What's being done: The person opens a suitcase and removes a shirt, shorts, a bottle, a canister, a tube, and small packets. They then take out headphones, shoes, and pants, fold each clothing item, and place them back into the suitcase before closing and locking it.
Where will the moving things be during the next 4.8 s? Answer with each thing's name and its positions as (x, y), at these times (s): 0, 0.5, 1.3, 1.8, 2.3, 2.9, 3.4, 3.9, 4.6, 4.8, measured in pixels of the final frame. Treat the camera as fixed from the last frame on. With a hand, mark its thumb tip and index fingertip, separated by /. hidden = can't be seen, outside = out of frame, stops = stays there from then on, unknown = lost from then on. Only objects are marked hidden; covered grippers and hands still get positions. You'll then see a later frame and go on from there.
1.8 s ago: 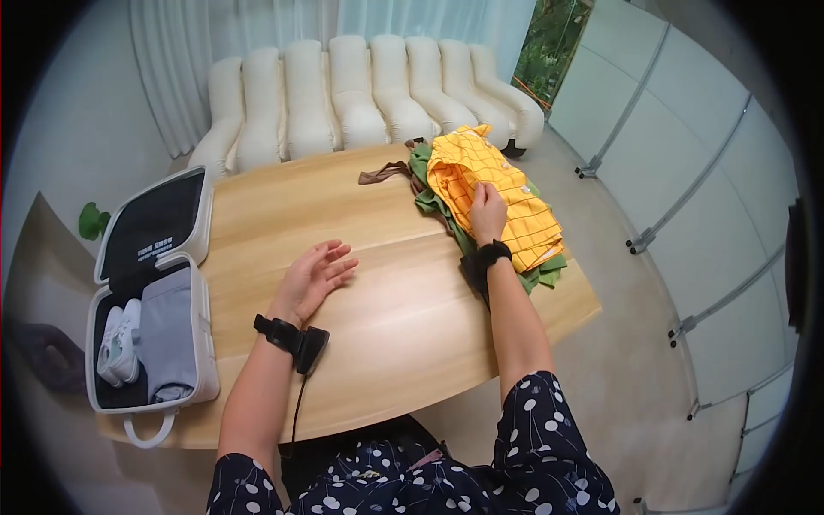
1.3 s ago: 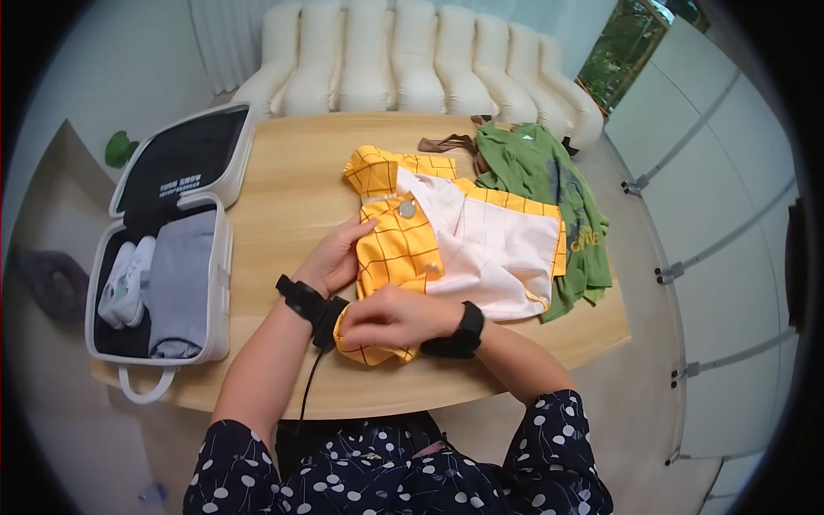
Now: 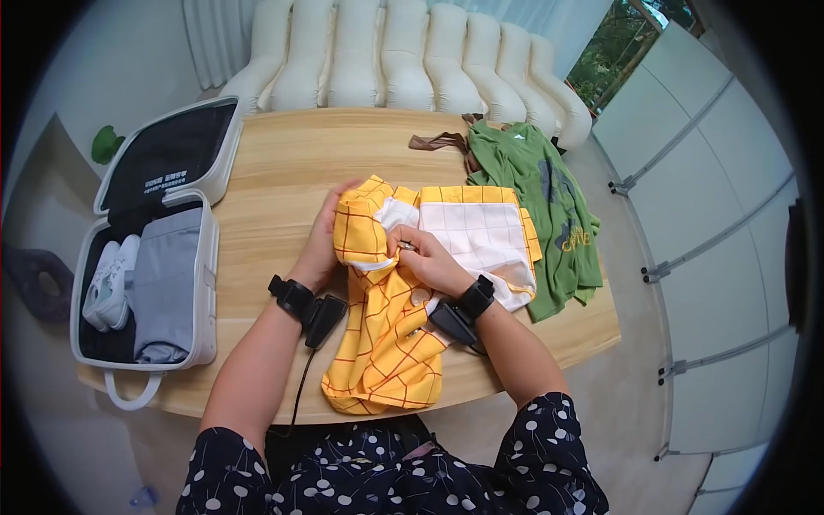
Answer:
left hand: (355, 207)/(357, 182) (374, 228)/(374, 212) (364, 219)/(353, 197) (368, 219)/(371, 214) (370, 220)/(375, 220) stops
right hand: (397, 257)/(392, 258) (380, 257)/(382, 218) (419, 230)/(399, 210) (380, 243)/(385, 219) (382, 238)/(382, 226) (381, 239)/(382, 229) unknown

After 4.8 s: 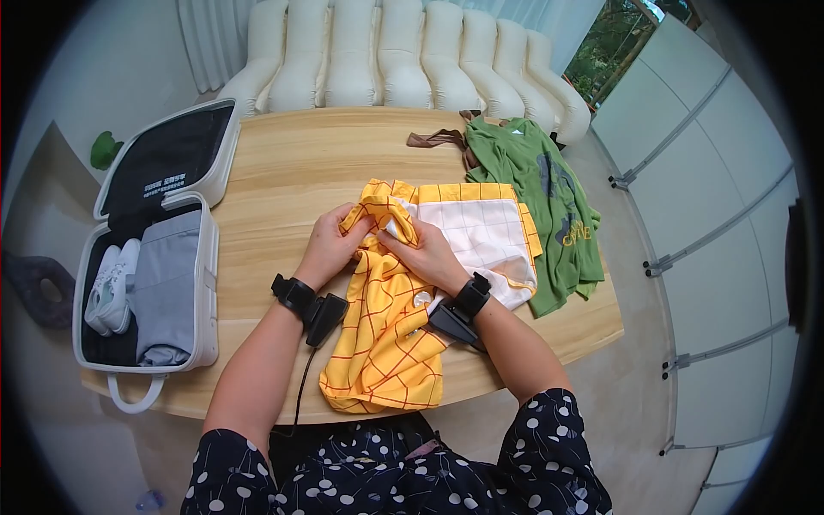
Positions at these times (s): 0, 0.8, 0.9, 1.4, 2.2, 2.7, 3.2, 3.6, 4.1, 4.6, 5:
yellow checked shirt: (407, 279) (400, 287) (396, 288) (435, 254) (658, 214) (518, 165) (481, 167) (492, 210) (468, 226) (485, 201) (501, 183)
left hand: (370, 217)/(374, 217) (371, 197)/(371, 194) (377, 185)/(377, 183) (377, 131)/(375, 133) (606, 310)/(565, 89) (379, 155)/(314, 82) (423, 125)/(411, 108) (402, 164)/(427, 149) (471, 164)/(432, 144) (418, 167)/(390, 113) (409, 308)/(400, 281)
right hand: (382, 237)/(380, 226) (417, 203)/(409, 195) (418, 193)/(409, 181) (495, 85)/(477, 91) unknown

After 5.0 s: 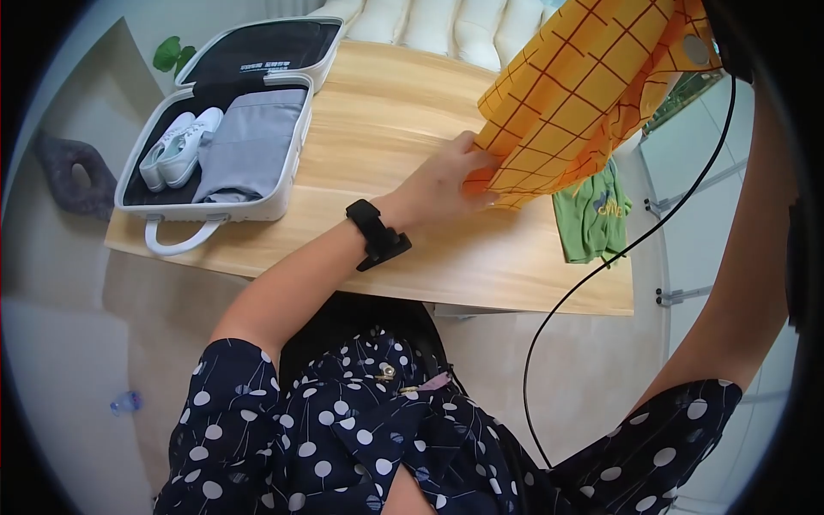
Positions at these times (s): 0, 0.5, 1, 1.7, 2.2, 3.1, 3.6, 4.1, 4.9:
yellow checked shirt: (586, 103) (582, 104) (619, 127) (481, 149) (483, 141) (591, 80) (538, 127) (518, 62) (486, 210)
left hand: (490, 196)/(488, 173) (483, 196)/(495, 172) (358, 56)/(369, 52) outside outside unknown

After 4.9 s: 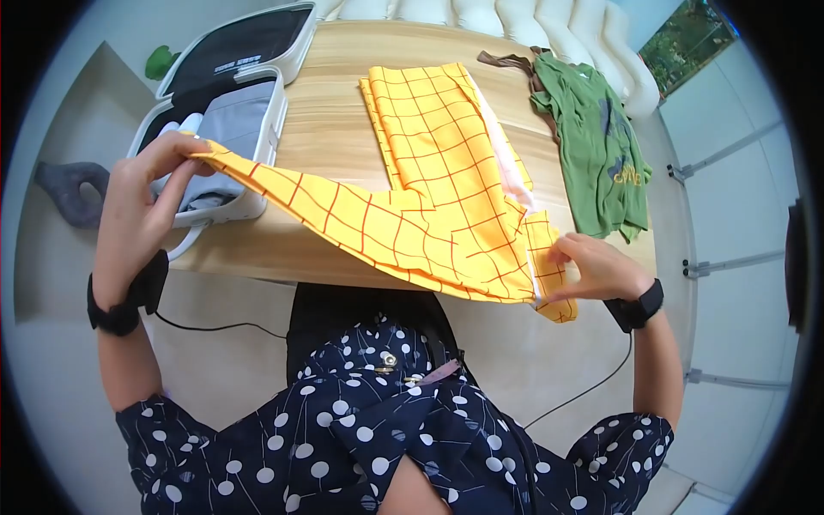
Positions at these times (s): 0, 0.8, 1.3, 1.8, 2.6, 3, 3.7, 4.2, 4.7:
yellow checked shirt: (444, 193) (452, 196) (457, 196) (433, 163) outside (400, 127) (392, 114) (429, 105) (418, 125)
left hand: (188, 166)/(203, 155) (184, 183)/(198, 170) (180, 188)/(194, 174) (111, 124)/(125, 110) unknown
right hand: (553, 294)/(558, 261) (526, 211)/(533, 213) (533, 284)/(552, 249) (635, 243)/(632, 217) unknown

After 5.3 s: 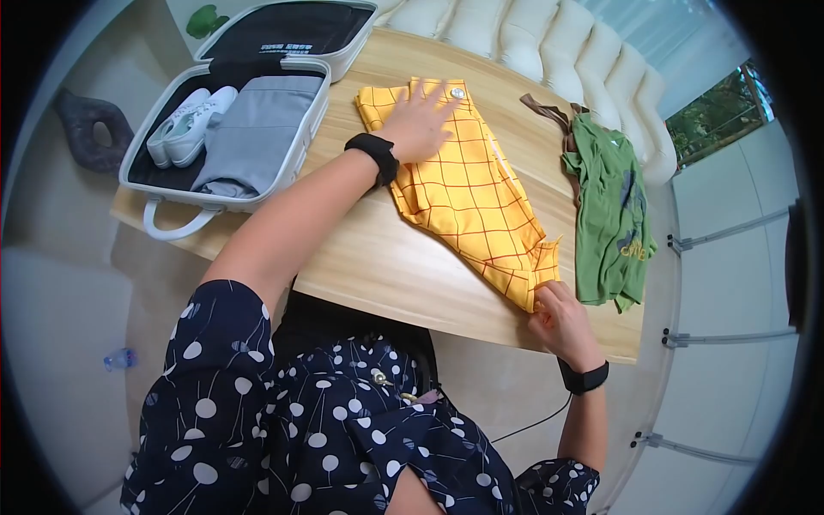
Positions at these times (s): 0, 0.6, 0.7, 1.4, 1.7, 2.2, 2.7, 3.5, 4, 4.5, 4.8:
yellow checked shirt: (463, 191) (453, 172) (451, 164) (423, 171) (422, 174) (415, 180) (436, 144) (409, 211) (415, 202) (418, 190) (415, 181)
left hand: (442, 136)/(446, 102) (472, 248)/(468, 227) (455, 216)/(453, 219) (428, 206)/(438, 213) (430, 242)/(435, 216) (374, 256)/(385, 224) outside (331, 265)/(364, 244) (355, 225)/(367, 203) (366, 199)/(366, 147) (366, 223)/(382, 181)
right hand: (540, 314)/(543, 307) (593, 188)/(592, 174) (557, 109)/(543, 86) (466, 234)/(457, 175) (468, 242)/(457, 185) (478, 239)/(458, 214) (546, 77)/(539, 70) (472, 273)/(445, 237) (482, 225)/(472, 225) (472, 193)/(475, 156) (456, 237)/(427, 193)

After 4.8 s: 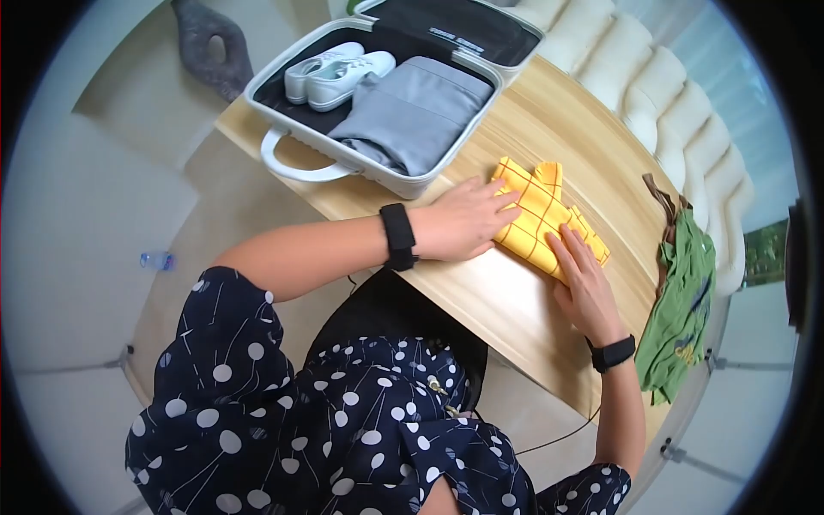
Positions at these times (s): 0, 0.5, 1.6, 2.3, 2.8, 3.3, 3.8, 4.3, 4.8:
yellow checked shirt: (541, 219) (564, 238) (503, 164) (388, 101) (382, 109) (394, 99) stops
green printed T-shirt: (680, 303) (680, 303) (680, 303) (680, 303) (680, 303) (680, 303) (700, 337) (706, 332) (672, 298)
left hand: (488, 240)/(518, 208) (504, 225)/(516, 205) (427, 154)/(453, 119) (332, 120)/(335, 104) (360, 160)/(365, 133) (384, 199)/(395, 159) (635, 248)/(632, 253) (610, 204)/(612, 213) (609, 195)/(611, 213)
right hand: (557, 284)/(552, 236) (612, 269)/(610, 257) (578, 138)/(572, 122) (409, 48)/(417, 28) (383, 117)/(405, 69) (476, 52)/(477, 36) (663, 251)/(675, 249) (682, 267)/(682, 269) (564, 277)/(555, 280)

